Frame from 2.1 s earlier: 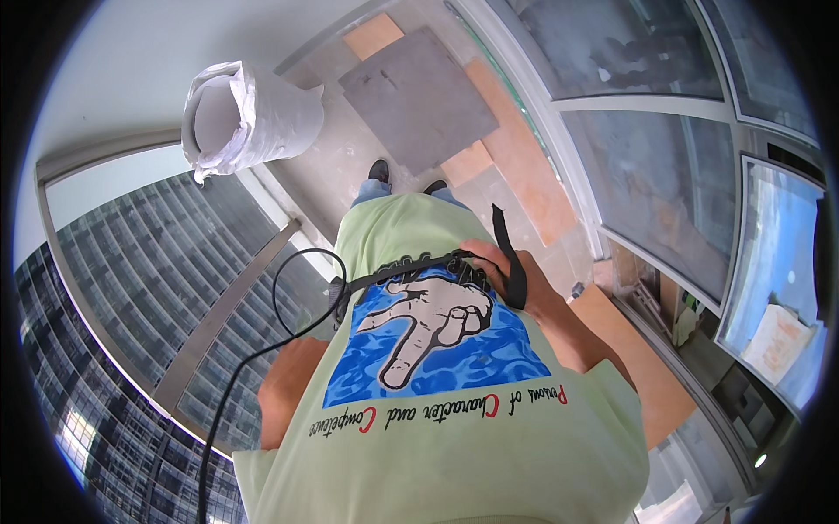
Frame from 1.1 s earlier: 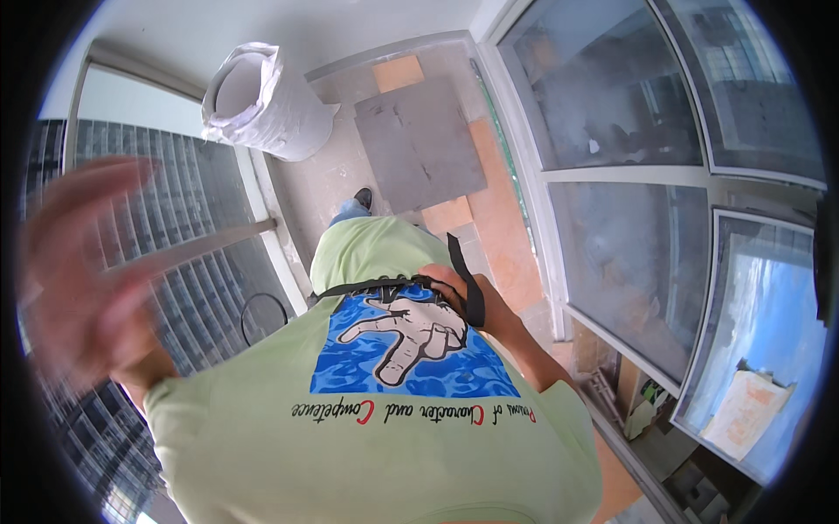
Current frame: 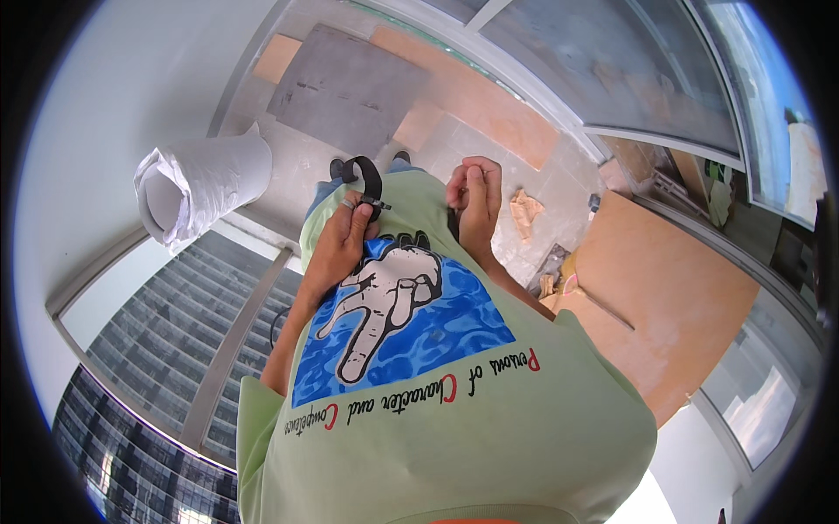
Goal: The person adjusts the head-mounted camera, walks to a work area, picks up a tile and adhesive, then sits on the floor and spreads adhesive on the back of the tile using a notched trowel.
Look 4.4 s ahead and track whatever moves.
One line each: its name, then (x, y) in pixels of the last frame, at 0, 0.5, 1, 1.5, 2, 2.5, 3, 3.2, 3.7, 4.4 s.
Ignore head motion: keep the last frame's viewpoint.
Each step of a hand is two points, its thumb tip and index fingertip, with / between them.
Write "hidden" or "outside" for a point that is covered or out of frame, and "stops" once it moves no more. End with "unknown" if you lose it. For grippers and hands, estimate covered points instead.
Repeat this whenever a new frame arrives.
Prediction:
left hand: (366, 204)/(371, 212) (389, 214)/(391, 206) (390, 213)/(384, 201) (393, 214)/(389, 203) (395, 232)/(396, 211) (319, 309)/(317, 286) (310, 290)/(309, 282) (311, 254)/(312, 253) (303, 237)/(300, 236) (259, 228)/(260, 223)
right hand: (470, 169)/(464, 163) (453, 230)/(462, 225) (454, 221)/(448, 207) (438, 226)/(434, 209) (432, 234)/(426, 216) (420, 224)/(404, 213) (430, 185)/(428, 181) (440, 205)/(446, 201) (443, 181)/(450, 178) (301, 225)/(305, 222)

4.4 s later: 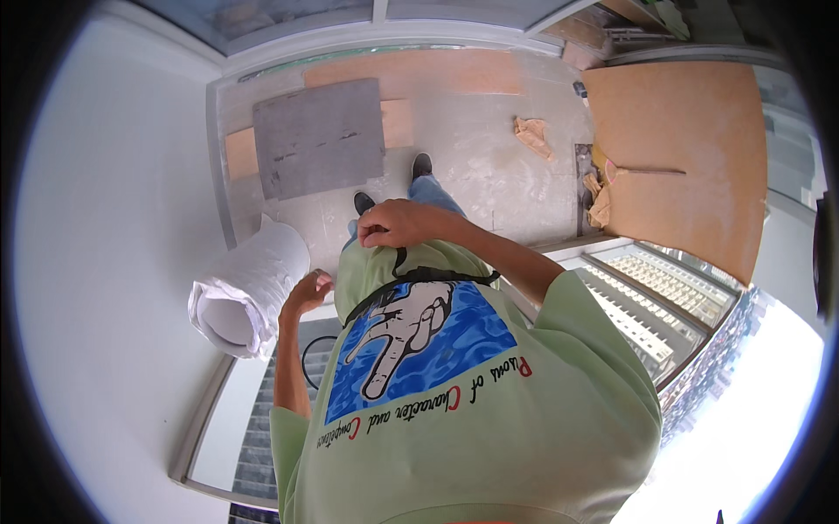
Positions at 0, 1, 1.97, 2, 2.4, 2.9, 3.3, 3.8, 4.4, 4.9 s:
left hand: (330, 285)/(328, 281) (457, 159)/(451, 155) (605, 96)/(603, 94) (609, 98)/(607, 96) (624, 86)/(619, 85) (664, 70)/(658, 67) (669, 60)/(663, 57) (675, 3)/(671, 4) outside outside
right hand: (370, 246)/(371, 242) (555, 203)/(549, 209) (555, 173)/(549, 173) (559, 171)/(553, 171) (740, 89)/(744, 82) unknown

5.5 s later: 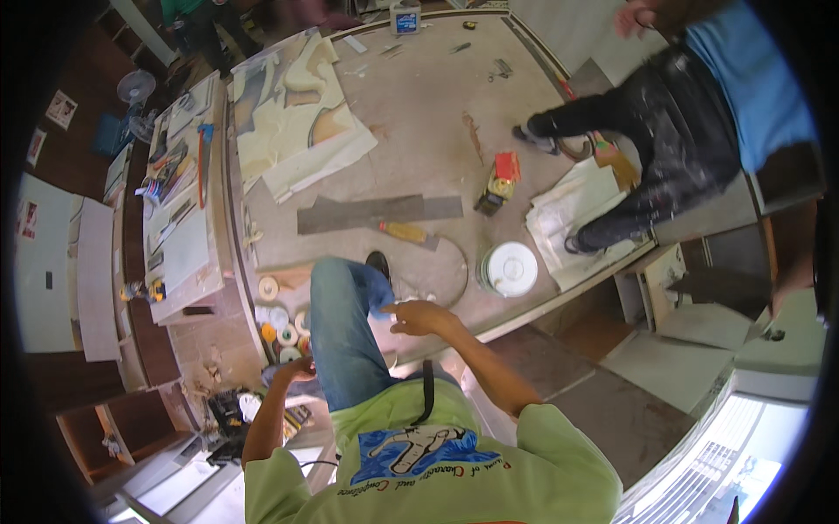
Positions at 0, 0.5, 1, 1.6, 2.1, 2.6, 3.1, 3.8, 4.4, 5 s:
gray metal scraper: hidden hidden hidden hidden (409, 6) (409, 6) (409, 6) (410, 4) (406, 13) (400, 68)
left hand: (319, 371)/(323, 365) (303, 206)/(309, 203) (305, 194)/(308, 193) (372, 39)/(371, 49) (391, 16)/(390, 24) outside (383, 17)/(388, 24) outside (427, 28)/(426, 33) (509, 104)/(508, 109)
right hand: (392, 328)/(381, 307) (445, 218)/(444, 219) (490, 244)/(487, 249) (514, 81)/(510, 87) (484, 35)/(481, 40) (454, 4)/(454, 10) (407, 24)/(408, 29) (418, 11)/(419, 16) (414, 17)/(419, 17) (403, 65)/(406, 60)

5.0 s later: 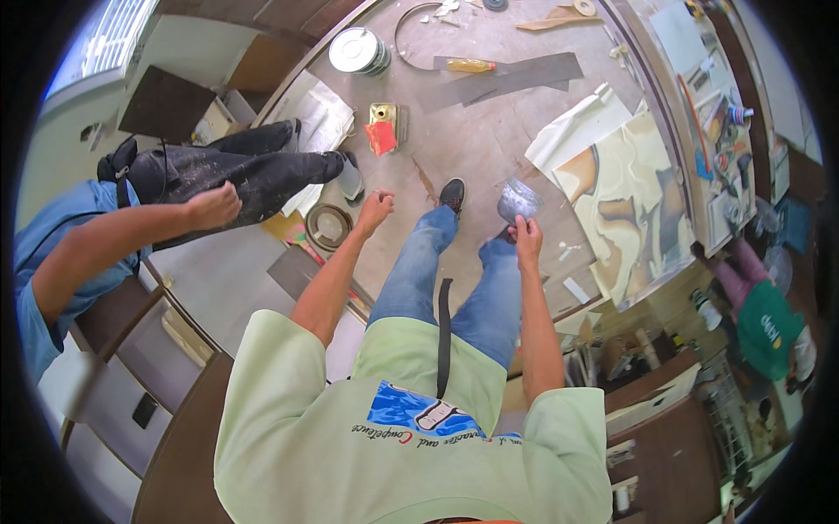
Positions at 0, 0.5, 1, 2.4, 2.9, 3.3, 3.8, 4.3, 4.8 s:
black and yellow adhesive can: (388, 123) (388, 123) (388, 123) (391, 125) (392, 141) (400, 191) (407, 172) (419, 57) outside
gray metal scraper: (519, 202) (522, 150) (497, 120) (475, 111) (486, 109) (558, 130) (632, 127) (632, 101) outside
red plastic spreader: (381, 138) (381, 138) (384, 143) (345, 47) (345, 47) (345, 47) (345, 47) (345, 47) hidden
left hand: (390, 197)/(392, 196) (410, 162)/(412, 164) (395, 151)/(408, 152) (395, 133)/(365, 129) (401, 153)/(372, 153) (404, 203)/(369, 195) (411, 188)/(370, 172) (427, 56)/(381, 42) outside
right hand: (518, 216)/(516, 224) (527, 161)/(531, 171) (507, 129)/(511, 138) (486, 119)/(492, 128) (499, 120)/(504, 129) (562, 145)/(567, 156) (631, 145)/(628, 152) (631, 118)/(632, 126) outside

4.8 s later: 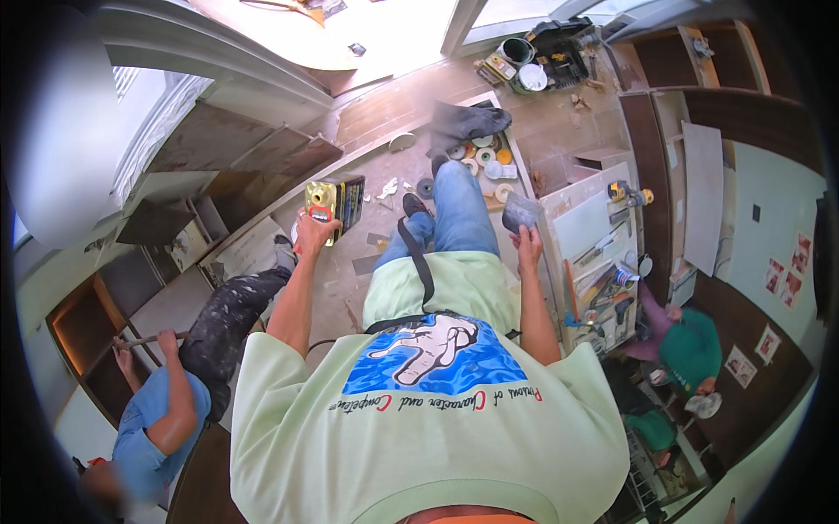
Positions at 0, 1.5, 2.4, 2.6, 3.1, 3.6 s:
black and yellow adhesive can: (334, 206) (339, 92) (335, 9) outside outside outside
gray metal scraper: (520, 214) (427, 11) outside outside outside outside
left hand: (338, 224)/(306, 211) (341, 104)/(321, 97) (341, 10)/(326, 14) outside outside outside
right hand: (523, 226)/(520, 230) (432, 16)/(434, 19) outside outside outside outside

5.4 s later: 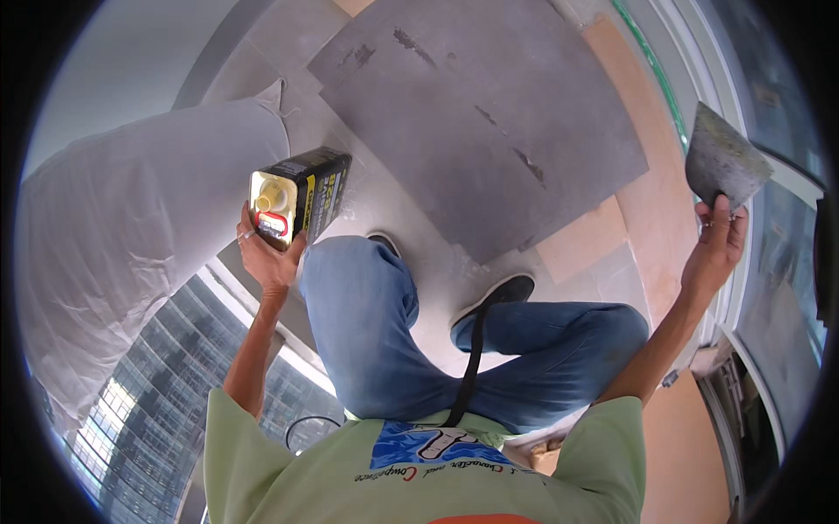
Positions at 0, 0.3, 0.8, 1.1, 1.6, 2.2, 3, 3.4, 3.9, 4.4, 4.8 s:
black and yellow adhesive can: (300, 196) (299, 197) (306, 199) (306, 199) (306, 199) (338, 154) (326, 156) (313, 196) (321, 189) stops
gray metal scraper: (724, 160) (752, 116) (631, 160) (695, 208) (606, 205) (520, 207) (485, 166) (291, 190) (287, 214) stops
left hand: (301, 233)/(246, 202) (302, 222)/(245, 197) (278, 224)/(236, 212) (284, 245)/(255, 238) (291, 242)/(267, 235) (325, 166)/(285, 130) (316, 177)/(266, 159) (316, 211)/(282, 199) (355, 223)/(331, 199) (392, 205)/(382, 188) (395, 184)/(382, 172)
right hand: (720, 203)/(719, 193) (739, 164)/(742, 154) (641, 165)/(643, 157) (692, 213)/(692, 210) (716, 283)/(713, 284) (536, 196)/(542, 175) (511, 178)/(497, 166) (319, 183)/(313, 173) (371, 161)/(370, 153) (631, 139)/(654, 136) (620, 116)/(638, 118)

